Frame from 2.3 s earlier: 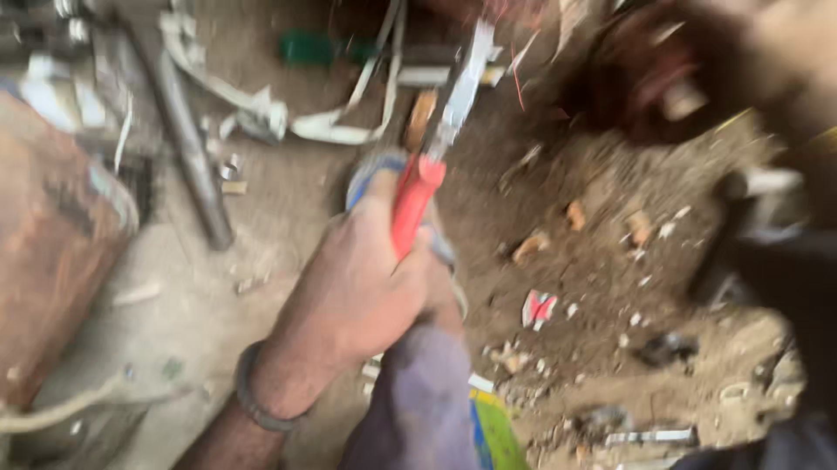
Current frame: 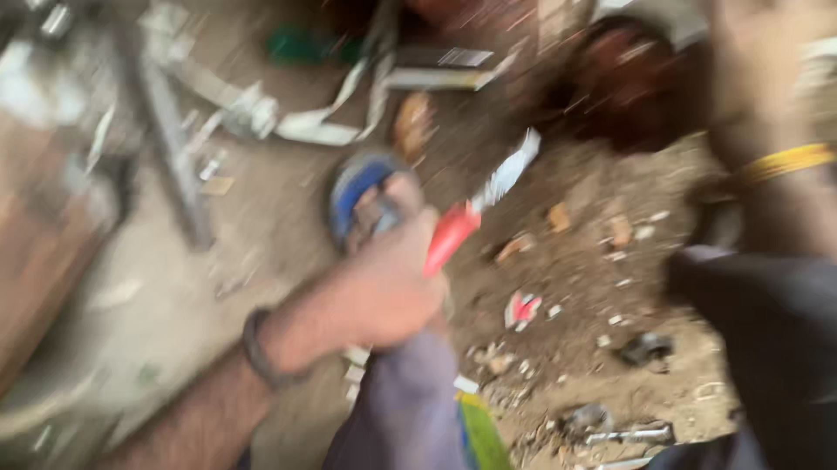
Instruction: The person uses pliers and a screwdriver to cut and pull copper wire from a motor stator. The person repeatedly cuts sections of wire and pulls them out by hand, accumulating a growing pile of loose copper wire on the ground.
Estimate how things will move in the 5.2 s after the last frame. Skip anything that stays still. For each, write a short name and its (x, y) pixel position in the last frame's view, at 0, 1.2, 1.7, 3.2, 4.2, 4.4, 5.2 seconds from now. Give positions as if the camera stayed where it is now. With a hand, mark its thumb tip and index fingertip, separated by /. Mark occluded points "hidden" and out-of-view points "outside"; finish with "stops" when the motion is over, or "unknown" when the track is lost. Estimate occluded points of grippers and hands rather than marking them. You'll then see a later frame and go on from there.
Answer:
red-handled pliers: (460, 219) (536, 211) (535, 205) (611, 213) (543, 195) (540, 201) (466, 158)
motor stator with copper windings: (634, 76) (607, 93) (611, 87) (640, 78) (630, 86) (629, 87) (628, 106)
left hand: (432, 283)/(427, 264) (550, 279)/(526, 283) (560, 260)/(543, 260) (655, 261)/(621, 298) (535, 264)/(539, 242) (530, 269)/(539, 248) (448, 226)/(446, 209)
right hand: outside/(683, 21) (679, 51)/(665, 60) (599, 69)/(649, 37) (607, 19)/(654, 22) unknown

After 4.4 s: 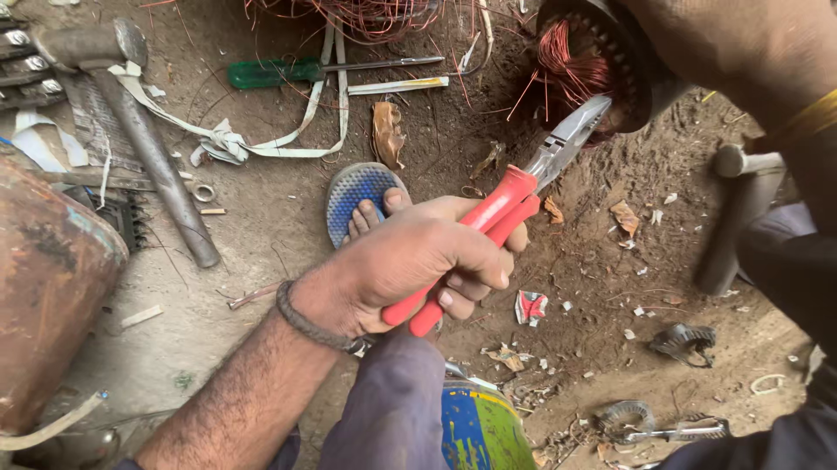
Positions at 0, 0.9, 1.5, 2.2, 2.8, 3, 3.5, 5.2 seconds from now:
red-handled pliers: (515, 198) (464, 159) (370, 165) (406, 208) (405, 233) stops
green-handled screwdriver: (326, 69) (326, 69) (326, 69) (326, 69) (312, 96) (316, 92) (452, 181) hidden
motor stator with copper windings: (621, 59) (612, 82) (603, 105) (608, 158) (632, 148) (647, 144) (659, 86) (569, 41)
left hand: (500, 274)/(514, 249) (401, 239)/(403, 220) (346, 205)/(334, 134) (407, 235)/(394, 198) (309, 122)/(280, 74) (306, 136)/(287, 103) (439, 196)/(430, 199) (745, 93)/(723, 66)

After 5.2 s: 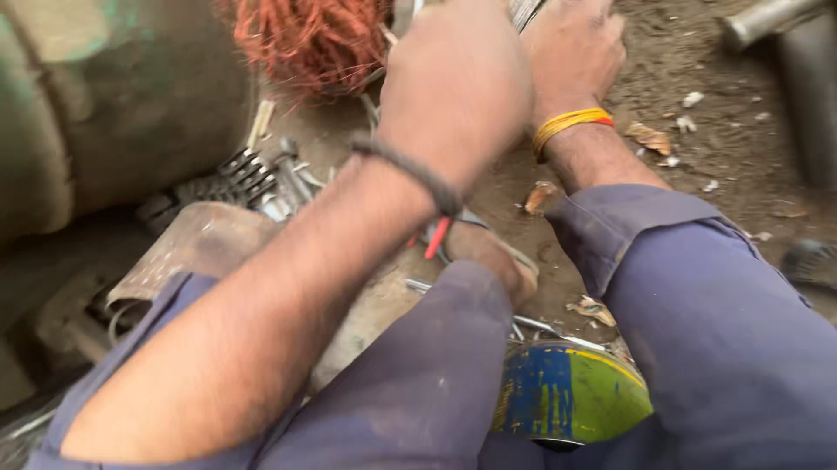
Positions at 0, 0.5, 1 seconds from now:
motor stator with copper windings: (530, 16) (558, 34) (589, 55)

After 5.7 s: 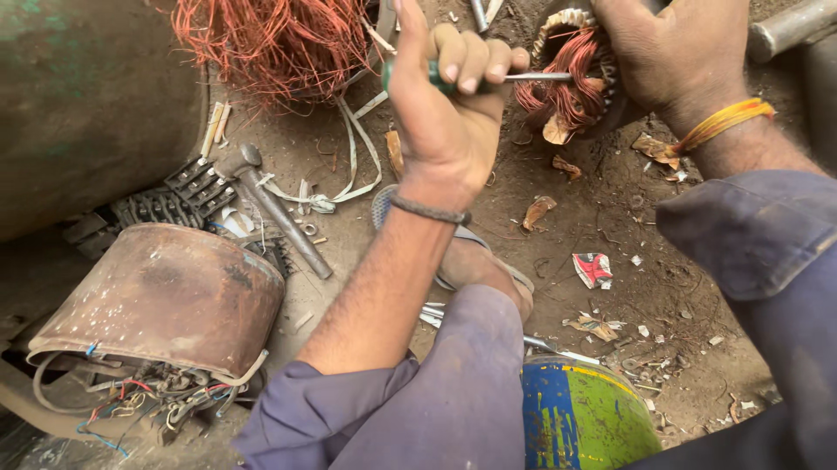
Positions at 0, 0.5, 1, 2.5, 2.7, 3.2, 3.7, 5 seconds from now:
red-handled pliers: hidden (431, 205) (431, 205) (431, 205) (431, 205) (449, 199) (447, 222) (531, 142)
green-handled screwdriver: (484, 78) (497, 116) (485, 118) (429, 103) stops
motor stator with copper windings: hidden hidden (589, 67) (621, 50) (628, 51) (612, 56) (618, 54) (618, 25)
left hand: outside/(434, 54) (507, 96)/(474, 97) (535, 95)/(479, 120) (572, 81)/(605, 53) (561, 83)/(605, 58) (453, 177)/(419, 155) (452, 250)/(465, 227) (547, 190)/(528, 172)

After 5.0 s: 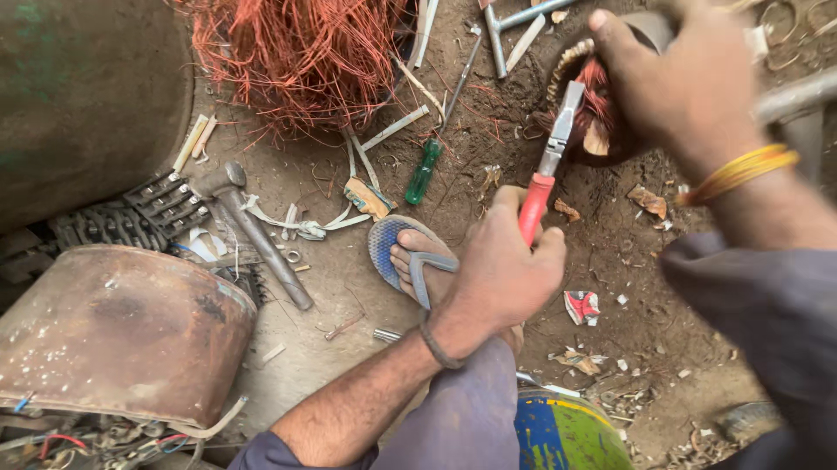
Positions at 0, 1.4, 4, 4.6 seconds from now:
red-handled pliers: (540, 187) (409, 218) (497, 253) (228, 261)
motor stator with copper windings: (621, 89) (636, 1) (591, 47) hidden
left hand: (553, 233)/(530, 213) (440, 283)/(445, 272) (494, 283)/(491, 246) (265, 332)/(261, 291)
right hand: (598, 15)/(644, 5) outside (536, 26)/(571, 22) unknown

